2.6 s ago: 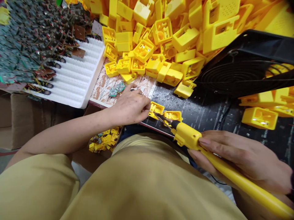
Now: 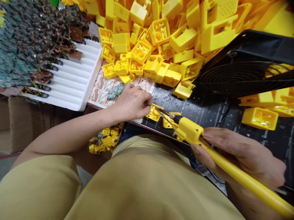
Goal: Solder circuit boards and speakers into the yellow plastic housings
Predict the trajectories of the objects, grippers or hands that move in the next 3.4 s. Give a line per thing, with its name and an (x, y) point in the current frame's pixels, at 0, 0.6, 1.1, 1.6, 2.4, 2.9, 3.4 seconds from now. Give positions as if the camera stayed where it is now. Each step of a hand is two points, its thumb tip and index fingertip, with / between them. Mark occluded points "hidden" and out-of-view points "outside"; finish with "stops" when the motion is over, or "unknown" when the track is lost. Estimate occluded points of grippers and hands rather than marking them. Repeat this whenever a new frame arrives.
yellow soldering gun: (203, 144) (216, 138) (228, 132) (207, 108) (169, 84) (217, 110) hidden
small yellow plastic housing: (155, 113) (154, 113) (154, 113) (158, 124) (156, 124) stops
small yellow plastic housing: (171, 120) (171, 120) (171, 120) (180, 116) (152, 99) (156, 103) (157, 102)
left hand: (148, 107)/(147, 107) (148, 106)/(146, 108) (147, 105)/(145, 107) (158, 133)/(162, 119) (130, 88)/(133, 88) (145, 98)/(146, 99) (147, 102)/(146, 103)

